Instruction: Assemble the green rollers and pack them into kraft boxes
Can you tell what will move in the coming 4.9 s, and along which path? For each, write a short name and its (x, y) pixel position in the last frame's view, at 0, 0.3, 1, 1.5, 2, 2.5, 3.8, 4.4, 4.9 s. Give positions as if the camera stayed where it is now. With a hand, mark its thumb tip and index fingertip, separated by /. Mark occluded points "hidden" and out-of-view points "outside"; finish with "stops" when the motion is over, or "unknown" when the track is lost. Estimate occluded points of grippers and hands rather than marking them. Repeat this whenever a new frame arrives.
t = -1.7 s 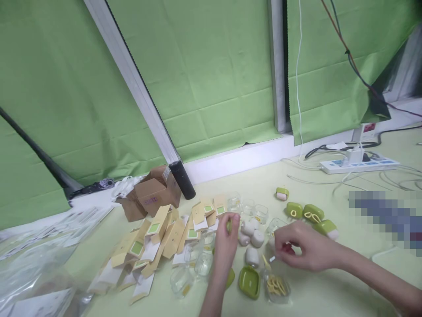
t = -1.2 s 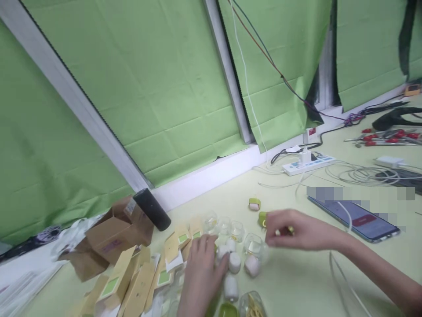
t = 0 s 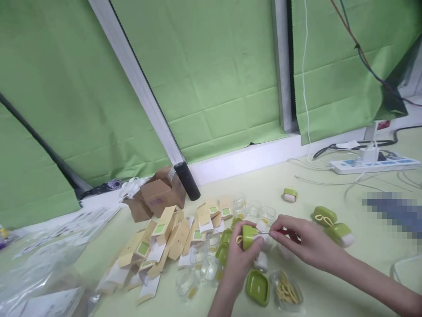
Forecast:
small red-handled screwdriver: (272, 232) (275, 243) (278, 236) (277, 238) (275, 242) (283, 247) hidden (276, 227) (274, 244)
green roller shell: (250, 237) (252, 243) (241, 228) (237, 225) (264, 246) (265, 247) hidden hidden (233, 238)
green roller shell: (289, 194) (289, 194) (289, 194) (289, 194) (289, 194) (289, 194) hidden (253, 223) (257, 241)
left hand: (263, 242)/(255, 230) (269, 248)/(258, 239) (247, 226)/(242, 222) (241, 221)/(236, 218) (254, 228)/(262, 235) (255, 229)/(264, 237) unknown
right hand: (272, 233)/(273, 240) (270, 240)/(275, 253) (276, 235)/(275, 242) (275, 237)/(274, 244) (273, 243)/(277, 251) (271, 247)/(282, 255) (316, 192)/(307, 207) (273, 226)/(278, 247) (272, 240)/(288, 264)

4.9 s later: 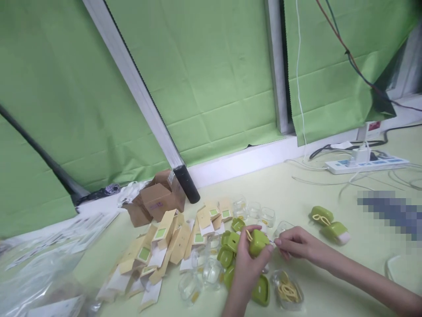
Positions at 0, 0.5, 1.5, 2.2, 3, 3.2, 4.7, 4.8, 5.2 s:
small red-handled screwdriver: (275, 244) (279, 250) hidden (274, 246) (283, 246) (277, 247) (283, 252) stops
green roller shell: (258, 242) (266, 252) (257, 244) (259, 245) (260, 243) (260, 244) hidden (271, 255) (274, 258)
left hand: (272, 245)/(259, 230) (279, 255)/(269, 242) (266, 241)/(256, 234) (271, 245)/(258, 236) (272, 244)/(259, 235) (275, 244)/(260, 236) unknown
right hand: (272, 240)/(289, 263) (273, 248)/(282, 266) (335, 193)/(345, 208) (273, 243)/(281, 263) (271, 245)/(277, 263) (272, 244)/(278, 265) (277, 250)/(285, 263) (276, 251)/(287, 265) (280, 251)/(285, 263)

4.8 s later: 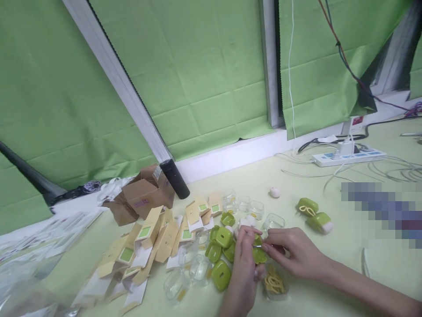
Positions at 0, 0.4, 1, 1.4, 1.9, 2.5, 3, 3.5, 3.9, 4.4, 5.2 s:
small red-handled screwdriver: (269, 247) (269, 246) (273, 246) (269, 247) (278, 261) (286, 225) (292, 195) (269, 240) (279, 245) (284, 230) (267, 233)
green roller shell: (258, 251) (261, 253) (263, 252) (261, 241) (246, 224) (271, 207) (287, 197) stops
green roller shell: (307, 207) (307, 207) (307, 207) (307, 207) (307, 207) (307, 207) (268, 197) (251, 242) (254, 248) (255, 235) (246, 234)
white roller insert: hidden hidden hidden hidden hidden hidden hidden hidden hidden (264, 233) (287, 211)
left hand: (251, 230)/(258, 238) (255, 233)/(260, 241) (253, 231)/(263, 232) (252, 226)/(265, 226) (254, 220)/(251, 217) (299, 211)/(304, 193) (273, 209)/(272, 191) (263, 247)/(256, 234) (266, 251)/(259, 240) (254, 223)/(254, 223) (234, 220)/(244, 219)
right hand: (263, 246)/(274, 260) (267, 246)/(272, 257) (269, 244)/(275, 253) (261, 249)/(276, 257) (277, 282)/(297, 269) (327, 176)/(341, 202) (294, 197)/(291, 210) (270, 240)/(278, 256) (269, 242)/(277, 262) (265, 244)/(265, 233) (276, 215)/(281, 227)

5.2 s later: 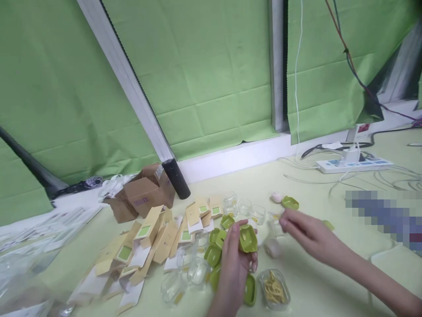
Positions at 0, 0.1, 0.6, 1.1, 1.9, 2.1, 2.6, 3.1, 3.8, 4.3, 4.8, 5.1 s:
small red-handled screwdriver: (270, 239) (268, 239) (272, 245) (269, 246) (275, 250) (277, 251) (278, 256) (287, 267) (334, 178) (274, 240) (288, 250) (281, 250)
green roller shell: (248, 239) (254, 243) (259, 247) (259, 248) (266, 253) (265, 246) (267, 249) (272, 231) (270, 230) stops
green roller shell: (328, 225) (328, 225) (328, 225) (328, 225) (328, 225) (328, 225) (328, 225) (328, 225) (296, 203) (257, 243) (262, 256) (259, 255)
white roller insert: (331, 235) (331, 235) (331, 235) (331, 235) (331, 235) (331, 235) (331, 235) (331, 235) (304, 207) (265, 246) hidden hidden
left hand: (236, 224)/(246, 223) (242, 226)/(252, 226) (252, 231)/(258, 232) (252, 232)/(259, 234) (259, 237)/(262, 238) (264, 243)/(263, 239) (256, 236)/(261, 236) (279, 239)/(273, 228) (314, 222)/(300, 198) (273, 252)/(252, 232) (281, 266)/(267, 246) (270, 258)/(260, 243)
right hand: (279, 221)/(284, 233) (272, 236)/(278, 251) (271, 245)/(280, 263) (267, 247)/(279, 263) (270, 247)/(275, 260) (269, 249)/(280, 265) (269, 258)/(290, 272) (286, 283)/(305, 281) (336, 187)/(324, 191) (277, 235)/(283, 253) (268, 253)/(291, 267) (268, 252)/(294, 265)

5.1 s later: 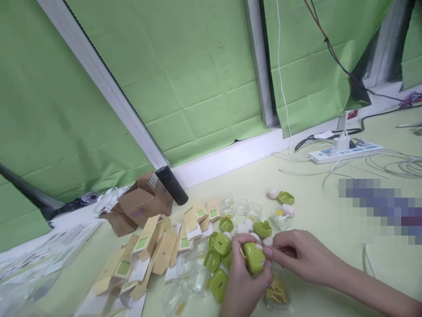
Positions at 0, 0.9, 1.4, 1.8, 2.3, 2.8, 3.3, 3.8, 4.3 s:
small red-handled screwdriver: (277, 250) (276, 252) (280, 244) (273, 241) (279, 249) (286, 251) (284, 222) hidden hidden
green roller shell: (254, 258) (263, 261) (271, 252) (256, 247) (257, 254) (262, 254) (248, 225) (261, 227) (247, 243)
white roller insert: hidden hidden hidden (269, 251) hidden hidden hidden (287, 222) hidden
left hand: (266, 260)/(255, 245) (269, 266)/(274, 257) (279, 255)/(280, 246) (274, 253)/(259, 234) (268, 258)/(258, 243) (274, 258)/(268, 246) (265, 220)/(254, 217) (253, 210)/(255, 218) (239, 228)/(248, 225)
right hand: (264, 254)/(290, 264) (267, 263)/(295, 265) (273, 249)/(299, 262) (270, 240)/(287, 261) (266, 253)/(280, 271) (270, 253)/(289, 277) (272, 228)/(270, 223) (281, 225)/(274, 221) (269, 238)/(271, 250)

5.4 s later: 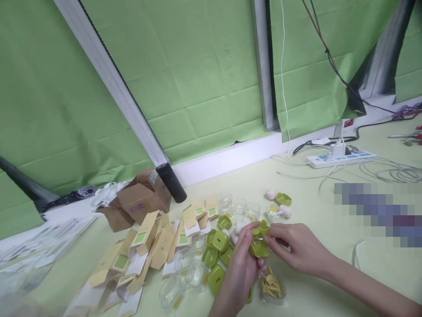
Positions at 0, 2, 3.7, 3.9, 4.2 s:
small red-handled screwdriver: (269, 240) (314, 190) (309, 215) stops
green roller shell: (259, 244) hidden hidden hidden (228, 224)
clear tub of yellow straps: (272, 286) (272, 286) (272, 286) (299, 212) (297, 213)
right hand: (266, 238)/(274, 252) (312, 194)/(307, 195) (329, 207)/(323, 207) (297, 205)/(294, 208) (298, 203)/(300, 207)

